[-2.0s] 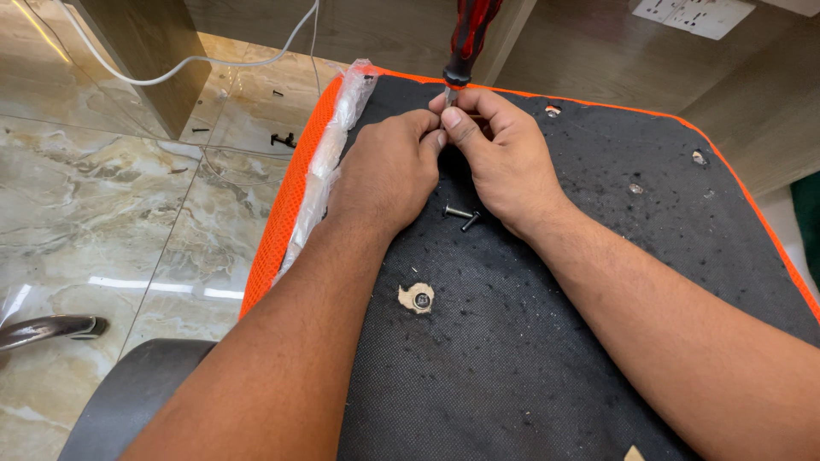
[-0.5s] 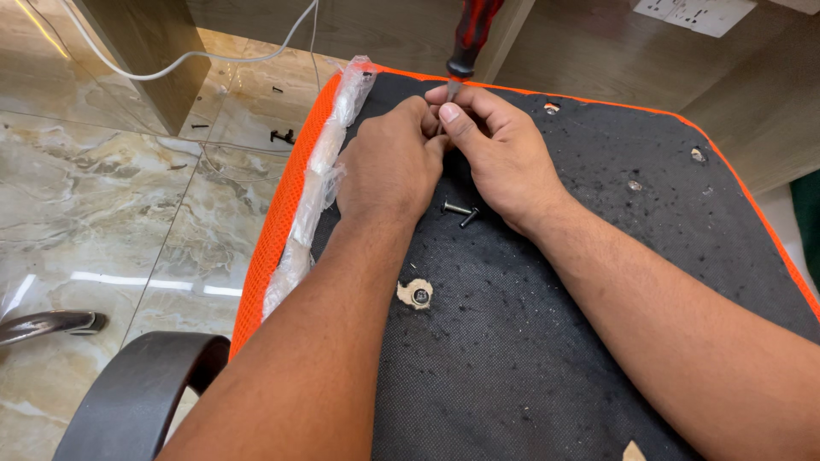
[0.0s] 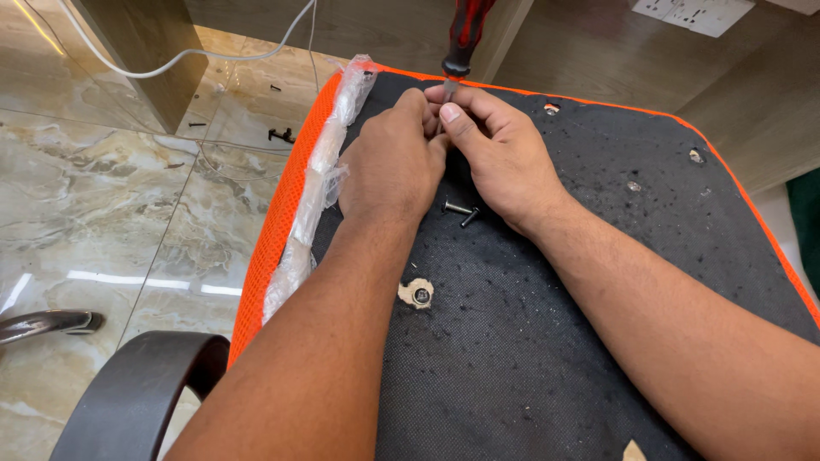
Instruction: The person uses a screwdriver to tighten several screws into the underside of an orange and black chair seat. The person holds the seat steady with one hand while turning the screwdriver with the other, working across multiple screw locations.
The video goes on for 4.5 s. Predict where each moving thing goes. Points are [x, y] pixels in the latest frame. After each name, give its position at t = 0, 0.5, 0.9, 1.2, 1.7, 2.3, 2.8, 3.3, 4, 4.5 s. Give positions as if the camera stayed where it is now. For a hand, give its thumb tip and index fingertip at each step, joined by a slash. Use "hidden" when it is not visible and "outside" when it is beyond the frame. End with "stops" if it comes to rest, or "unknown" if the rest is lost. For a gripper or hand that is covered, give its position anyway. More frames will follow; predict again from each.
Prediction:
red and black screwdriver: [457, 60] [466, 62] [472, 66] [471, 66] [474, 63] [477, 62] [477, 64] [475, 66] stops
left hand: [452, 130]/[428, 120] [450, 129]/[427, 130] [453, 131]/[432, 130] [452, 139]/[439, 126] [448, 144]/[447, 135] [445, 151]/[432, 138] [448, 141]/[428, 139] [446, 145]/[424, 133] [439, 156]/[427, 140] [444, 151]/[432, 133]

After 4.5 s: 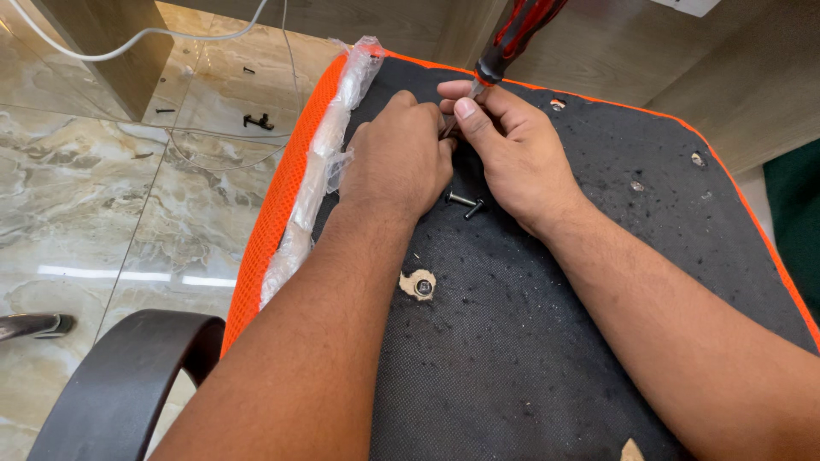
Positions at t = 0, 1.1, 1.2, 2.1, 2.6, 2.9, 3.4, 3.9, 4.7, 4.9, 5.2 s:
red and black screwdriver: [492, 64] [507, 68] [507, 70] [536, 67] [547, 64] [540, 54] [531, 61] [528, 63] [475, 24] [479, 27] [479, 41]
left hand: [452, 144]/[439, 125] [453, 146]/[437, 132] [452, 146]/[433, 132] [441, 152]/[429, 141] [431, 151]/[411, 140] [432, 136]/[410, 131] [435, 138]/[405, 128] [426, 149]/[404, 145] [428, 139]/[416, 134] stops
right hand: [464, 105]/[443, 93] [466, 106]/[446, 103] [468, 105]/[449, 101] [486, 100]/[468, 103] [496, 93]/[476, 99] [492, 91]/[474, 100] [487, 98]/[472, 105] [485, 105]/[468, 109] [448, 81]/[447, 72] [447, 83]/[446, 74] [446, 88]/[441, 76]

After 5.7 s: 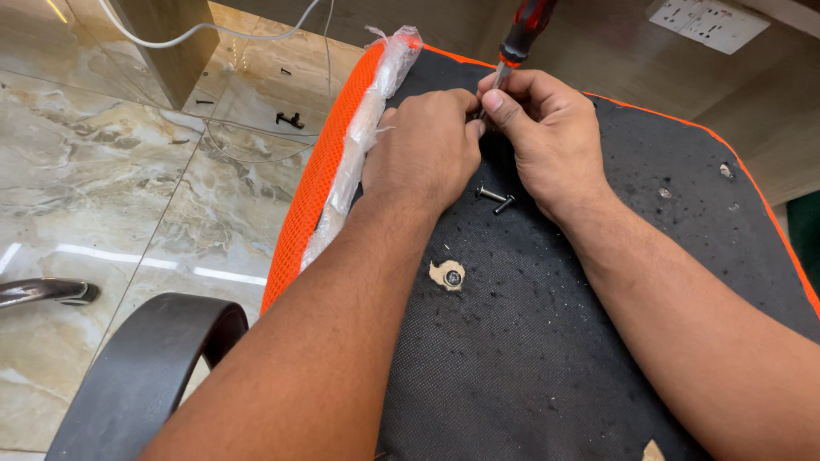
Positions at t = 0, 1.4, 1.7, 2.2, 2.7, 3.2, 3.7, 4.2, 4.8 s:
red and black screwdriver: [515, 46] [524, 51] [519, 49] [526, 46] [516, 45] [522, 45] [530, 51] [529, 49] [536, 61]
left hand: [478, 130]/[468, 119] [490, 116]/[475, 113] [490, 105]/[491, 103] [491, 108]/[491, 107] [488, 111]/[484, 112] [488, 119]/[482, 113] [495, 118]/[487, 110] [492, 122]/[481, 122] [492, 127]/[477, 127]
right hand: [489, 95]/[484, 88] [499, 91]/[479, 70] [494, 90]/[473, 71] [499, 89]/[477, 72] [495, 94]/[480, 79] [501, 92]/[488, 83] [501, 90]/[484, 73] [501, 93]/[480, 86] [495, 98]/[475, 89]

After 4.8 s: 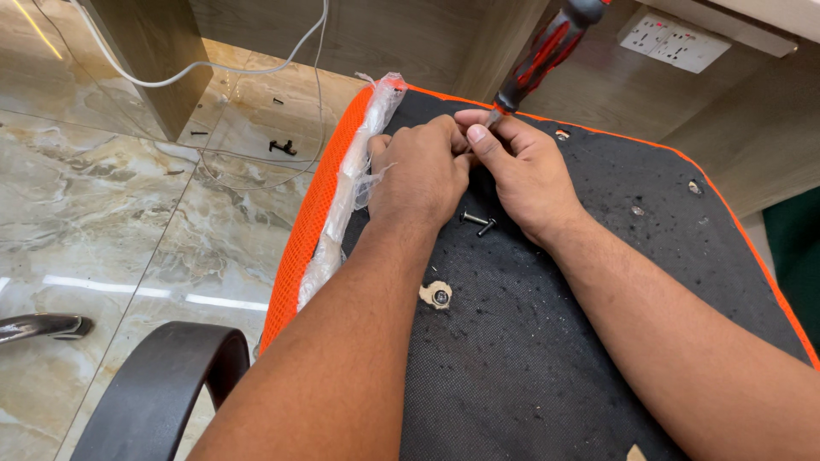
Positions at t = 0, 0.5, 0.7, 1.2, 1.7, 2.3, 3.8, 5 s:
red and black screwdriver: [511, 95] [516, 98] [512, 97] [502, 90] [665, 92] [740, 130] [724, 133] [703, 124]
left hand: [475, 154]/[461, 154] [473, 153]/[457, 147] [470, 147]/[454, 142] [467, 165]/[447, 145] [498, 173]/[488, 163] [626, 215]/[621, 197] [641, 198]/[627, 195] [625, 203]/[620, 189]
right hand: [476, 129]/[458, 120] [471, 131]/[451, 124] [466, 133]/[451, 125] [471, 139]/[469, 143] [612, 137]/[608, 130] [675, 169]/[673, 159] [666, 174]/[669, 150] [658, 172]/[650, 166]

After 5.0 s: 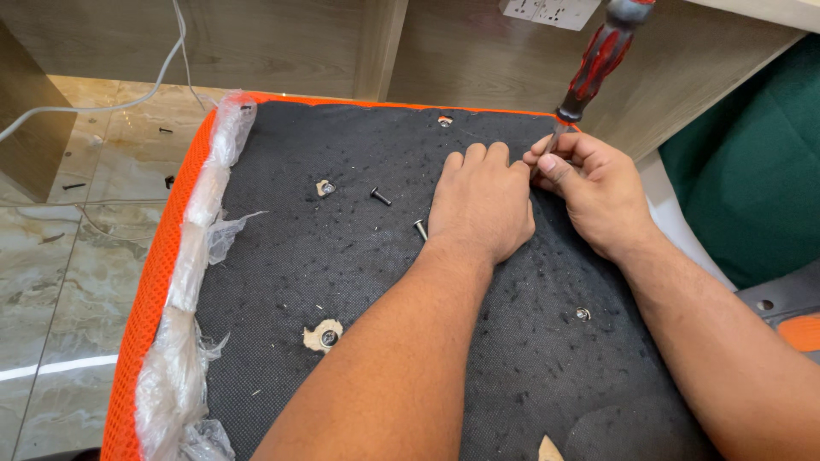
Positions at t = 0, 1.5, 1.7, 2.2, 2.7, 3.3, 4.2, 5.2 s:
red and black screwdriver: [573, 106] [579, 91] [573, 91] [575, 92] [555, 84] [548, 88] [545, 97] [575, 90]
left hand: [520, 196]/[514, 182] [510, 185]/[504, 177] [512, 186]/[504, 173] [509, 185]/[498, 170] [513, 172]/[488, 159] [499, 171]/[487, 164] [501, 177]/[490, 166] [506, 184]/[505, 173]
right hand: [544, 160]/[537, 154] [540, 140]/[530, 135] [538, 139]/[529, 129] [534, 132]/[531, 123] [525, 132]/[522, 120] [522, 137]/[513, 125] [517, 141]/[515, 130] [543, 132]/[547, 117]

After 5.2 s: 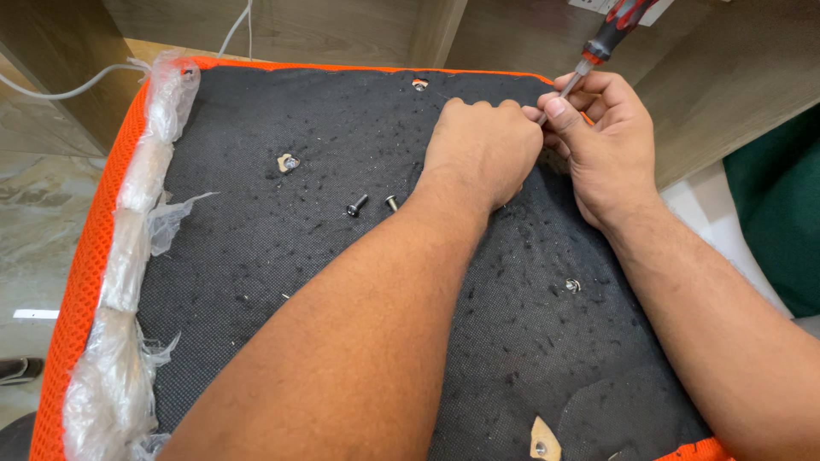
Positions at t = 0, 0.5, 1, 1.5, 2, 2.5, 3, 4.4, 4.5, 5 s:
red and black screwdriver: [598, 49] [595, 50] [600, 48] [588, 53] [586, 56] [578, 56] [601, 56] [592, 55] [585, 53] [571, 56]
silver screw: [392, 204] [392, 204] [392, 204] [392, 204] [392, 204] [415, 215] hidden hidden hidden hidden
left hand: [508, 160]/[509, 148] [516, 145]/[509, 139] [440, 138]/[426, 142] [462, 221]/[459, 154] [385, 209]/[355, 170] [403, 202]/[397, 188] [537, 122]/[525, 115] [519, 156]/[503, 145] [518, 158]/[498, 144] [515, 158]/[490, 146]
right hand: [554, 100]/[562, 82] [551, 102]/[560, 86] [553, 101]/[563, 84] [548, 107]/[554, 90] [549, 112]/[555, 94] [544, 112]/[552, 94] [561, 106]/[568, 91] [547, 102]/[554, 89] [543, 103]/[550, 89] [530, 105]/[541, 95]

